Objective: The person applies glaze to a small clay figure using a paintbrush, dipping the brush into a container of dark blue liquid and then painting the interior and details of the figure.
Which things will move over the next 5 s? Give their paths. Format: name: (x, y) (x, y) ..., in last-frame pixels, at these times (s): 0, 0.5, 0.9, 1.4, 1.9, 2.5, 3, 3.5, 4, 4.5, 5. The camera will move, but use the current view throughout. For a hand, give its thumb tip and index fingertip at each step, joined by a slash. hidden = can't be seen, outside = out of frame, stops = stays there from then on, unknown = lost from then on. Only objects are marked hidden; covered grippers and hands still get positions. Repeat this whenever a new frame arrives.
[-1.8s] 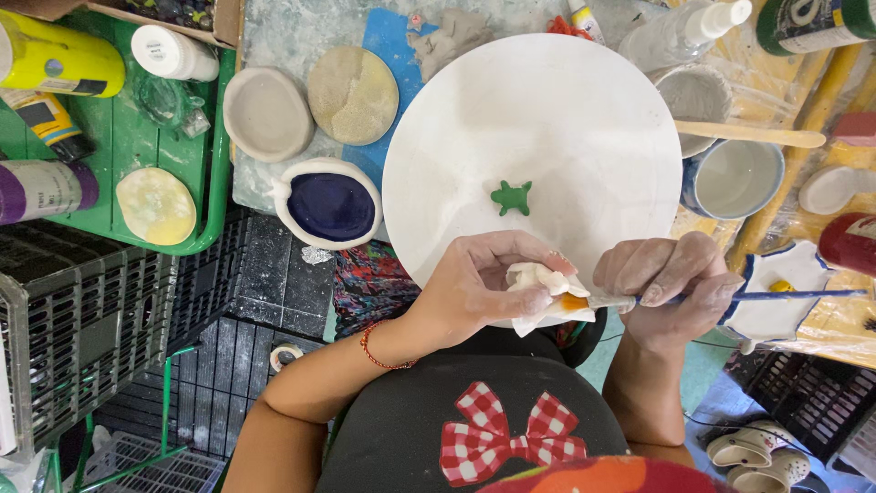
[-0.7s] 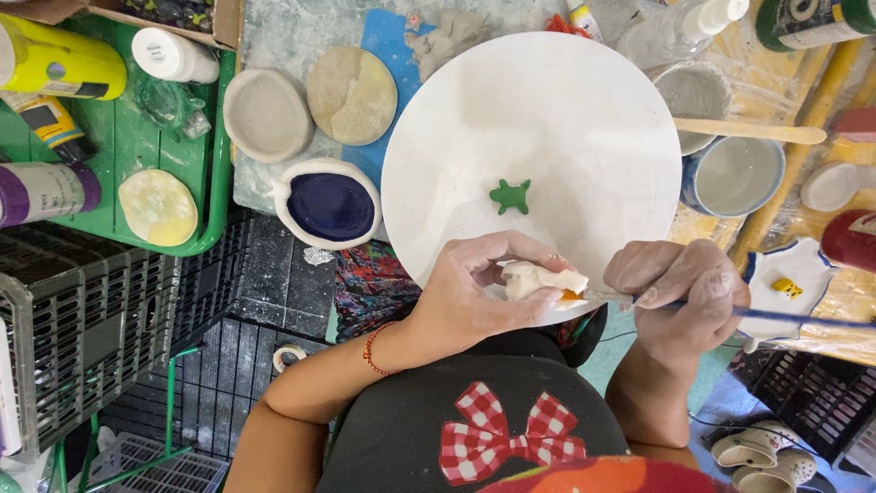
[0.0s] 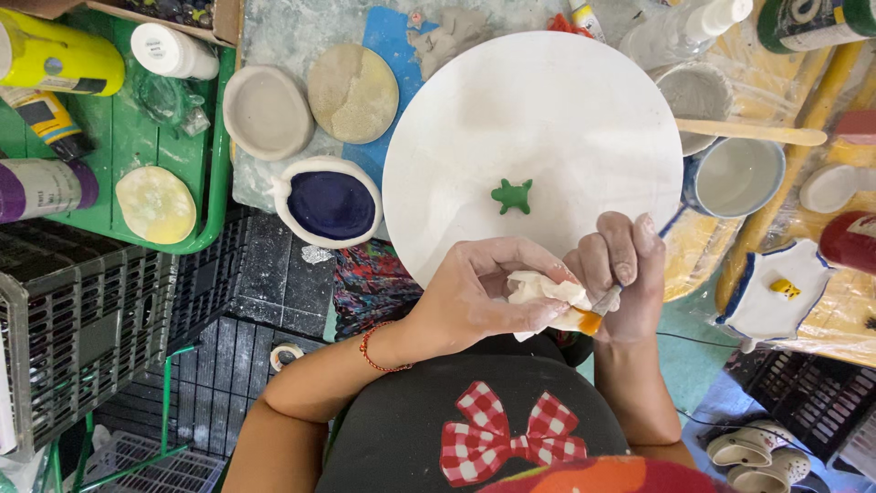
small white clay figure: (547, 297) (547, 299) (552, 291) (550, 283) (543, 278) (552, 292) (554, 299) (542, 281) (531, 271) (538, 276) (536, 269)
blue-handled paintbrush: (638, 260) (631, 253) (697, 281) (692, 266) (681, 252) (674, 250) (629, 249) (715, 293) (687, 354) (715, 306) (743, 318)
left hand: (551, 310)/(564, 283) (550, 314)/(568, 285) (545, 306)/(561, 272) (547, 312)/(560, 266) (550, 309)/(558, 260) (548, 302)/(561, 280) (547, 305)/(560, 287) (541, 296)/(551, 262) (539, 295)/(547, 252) (548, 298)/(556, 261) (540, 283)/(550, 252)
right hand: (650, 218)/(630, 274) (641, 216)/(627, 271) (752, 250)/(681, 297) (679, 265)/(652, 278) (664, 255)/(630, 267) (664, 254)/(630, 269) (643, 249)/(609, 266) (683, 282)/(656, 285) (632, 322)/(656, 297) (666, 289)/(659, 287) (722, 300)/(700, 298)

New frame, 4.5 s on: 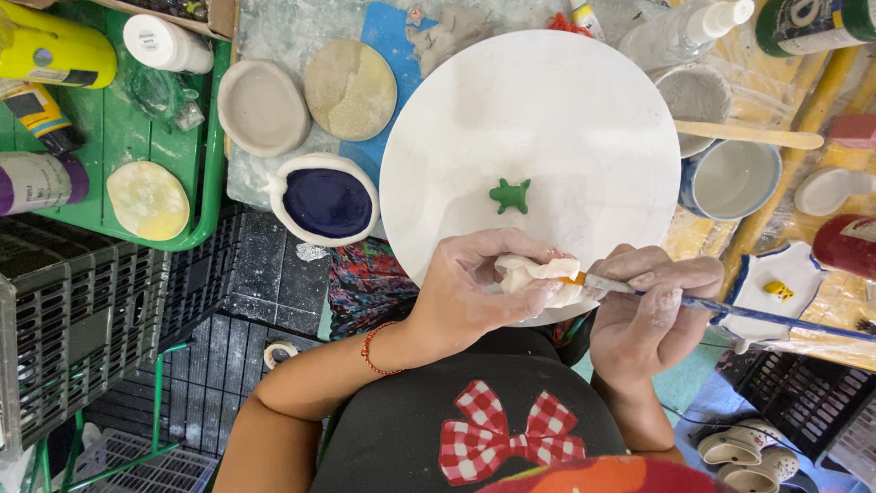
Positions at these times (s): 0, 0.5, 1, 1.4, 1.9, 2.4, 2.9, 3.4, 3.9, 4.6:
small white clay figure: (537, 275) (534, 268) (541, 272) (537, 275) (531, 280) (521, 280) (532, 290) (526, 291) (543, 311) (542, 317)
blue-handled paintbrush: (712, 305) (740, 317) (725, 315) (719, 324) (704, 320) (697, 330) (666, 275) (706, 303) (643, 247) (611, 239)
left hand: (547, 297)/(554, 260) (539, 282)/(548, 251) (531, 277)/(549, 251) (546, 292)/(554, 261) (546, 310)/(556, 258) (549, 301)/(525, 222) (543, 306)/(517, 241) (543, 313)/(510, 247) (557, 328)/(524, 276) (557, 333)/(522, 285)
right hand: (664, 288)/(657, 286) (719, 299)/(698, 297) (693, 299)/(683, 287) (678, 302)/(673, 292) (627, 297)/(649, 288) (615, 299)/(642, 285) (632, 293)/(624, 285) (614, 303)/(629, 289) (630, 291)/(609, 290) (619, 277)/(601, 290)

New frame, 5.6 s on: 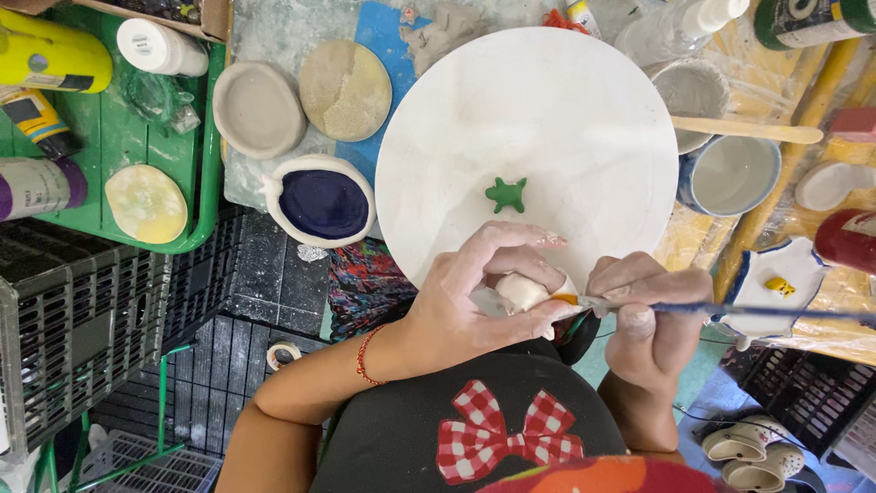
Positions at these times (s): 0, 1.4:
blue-handled paintbrush: (712, 308) (698, 293)
left hand: (558, 322)/(549, 235) (535, 322)/(516, 247)

